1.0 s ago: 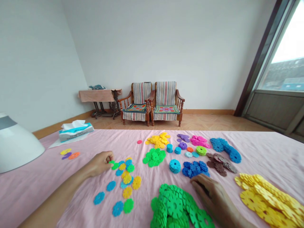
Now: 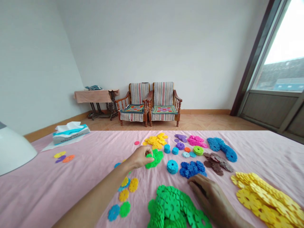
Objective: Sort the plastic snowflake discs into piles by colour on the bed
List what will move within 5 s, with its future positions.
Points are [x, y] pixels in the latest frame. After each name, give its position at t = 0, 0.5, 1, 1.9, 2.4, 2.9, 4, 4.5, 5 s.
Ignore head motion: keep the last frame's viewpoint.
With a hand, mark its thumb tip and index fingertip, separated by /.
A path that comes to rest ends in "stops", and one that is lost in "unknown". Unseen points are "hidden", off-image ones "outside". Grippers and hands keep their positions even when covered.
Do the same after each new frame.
small green snowflake disc: [125, 209] [125, 209] [125, 209] [122, 212] [120, 211] [150, 166] hidden hidden hidden
small yellow snowflake disc: [134, 183] [134, 183] [134, 183] [134, 183] [134, 183] [134, 183] [143, 183] stops
small yellow snowflake disc: [133, 187] [133, 187] [133, 187] [133, 187] [133, 187] [133, 187] [141, 189] stops
left hand: [152, 161]/[151, 157] [132, 165]/[134, 164] [130, 170]/[131, 167] [115, 221]/[125, 211] [108, 217]/[119, 207] [149, 167]/[148, 164] [141, 198]/[145, 174] [135, 214]/[141, 183] [134, 190]/[139, 185]

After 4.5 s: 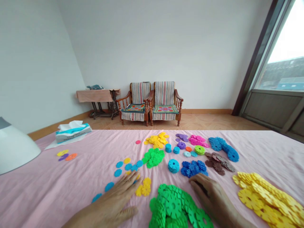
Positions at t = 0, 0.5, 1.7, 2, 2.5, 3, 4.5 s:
left hand: [137, 211]/[143, 181] [136, 188]/[141, 184] [123, 165]/[126, 163] [121, 165]/[126, 162] [113, 160]/[117, 162] [110, 159]/[116, 163] [118, 162]/[118, 166]
right hand: [192, 183]/[190, 188] [192, 183]/[189, 188] [194, 182]/[189, 186] [193, 186]/[189, 187] [156, 187]/[152, 189] [124, 189]/[129, 181] unknown

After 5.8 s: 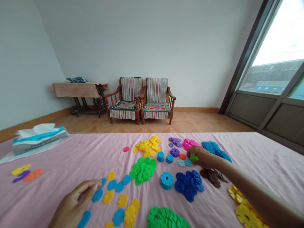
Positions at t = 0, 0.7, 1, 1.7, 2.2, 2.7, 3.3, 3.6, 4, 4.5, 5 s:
small yellow snowflake disc: [135, 205] [135, 205] [135, 205] [135, 205] [136, 207] [142, 190] hidden hidden hidden hidden hidden
small yellow snowflake disc: [131, 213] [131, 213] [131, 213] [131, 213] [131, 213] [131, 213] [139, 207] [143, 176] [151, 143] hidden hidden
right hand: [196, 163]/[189, 159] [193, 158]/[186, 153] [186, 167]/[179, 162] [178, 168]/[172, 164] [138, 221]/[131, 213] [144, 198]/[136, 192] [146, 211]/[137, 208] [149, 177]/[144, 177] [149, 146]/[151, 142] [144, 205]/[138, 204] [137, 222]/[134, 212]

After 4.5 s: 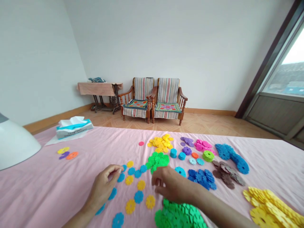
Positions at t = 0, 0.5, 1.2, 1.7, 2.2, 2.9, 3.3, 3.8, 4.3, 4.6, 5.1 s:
small yellow snowflake disc: [150, 202] [151, 199] [163, 141] hidden hidden hidden hidden hidden hidden hidden hidden
right hand: [159, 189]/[154, 188] [154, 201]/[151, 194] [161, 142]/[162, 139] [159, 151]/[160, 147] [157, 155]/[158, 151] [154, 163]/[148, 162] [149, 166]/[145, 166] [146, 170]/[142, 169] [145, 174]/[139, 175] [142, 183]/[138, 179] [130, 215]/[125, 200]

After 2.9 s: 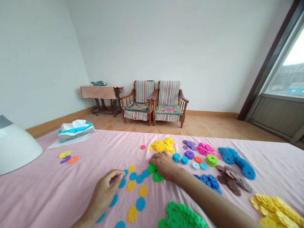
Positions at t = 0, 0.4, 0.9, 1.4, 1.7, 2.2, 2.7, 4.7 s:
small yellow snowflake disc: [132, 168] [132, 168] [132, 168] [132, 168] [132, 168] [132, 168] [132, 168] [138, 159]
left hand: [125, 173]/[126, 175] [125, 174]/[125, 176] [125, 174]/[125, 176] [124, 174]/[126, 176] [124, 174]/[125, 176] [124, 174]/[125, 175] [124, 174]/[125, 176] [139, 163]/[137, 159]
right hand: [157, 167]/[150, 166] [151, 170]/[147, 171] [149, 175]/[145, 174] [147, 179]/[141, 180] [144, 189]/[140, 185] [133, 223]/[127, 207] outside/[129, 219] [209, 206]/[208, 208]

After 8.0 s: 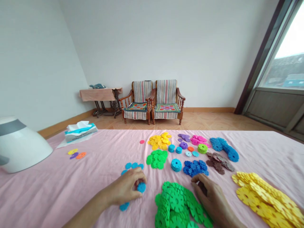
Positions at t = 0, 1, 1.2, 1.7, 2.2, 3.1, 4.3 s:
small blue snowflake disc: [141, 187] [138, 179] [135, 168] [136, 170] hidden hidden hidden
small blue snowflake disc: [124, 206] [124, 206] [124, 206] [122, 207] [134, 181] hidden hidden
small blue snowflake disc: [118, 183] [118, 183] [118, 183] [118, 183] [118, 183] [118, 183] [171, 145]
left hand: [138, 195]/[145, 187] [134, 184]/[139, 178] [134, 175]/[137, 168] [111, 216]/[122, 209] [128, 185]/[135, 183] [115, 187]/[120, 176] [170, 153]/[173, 145]

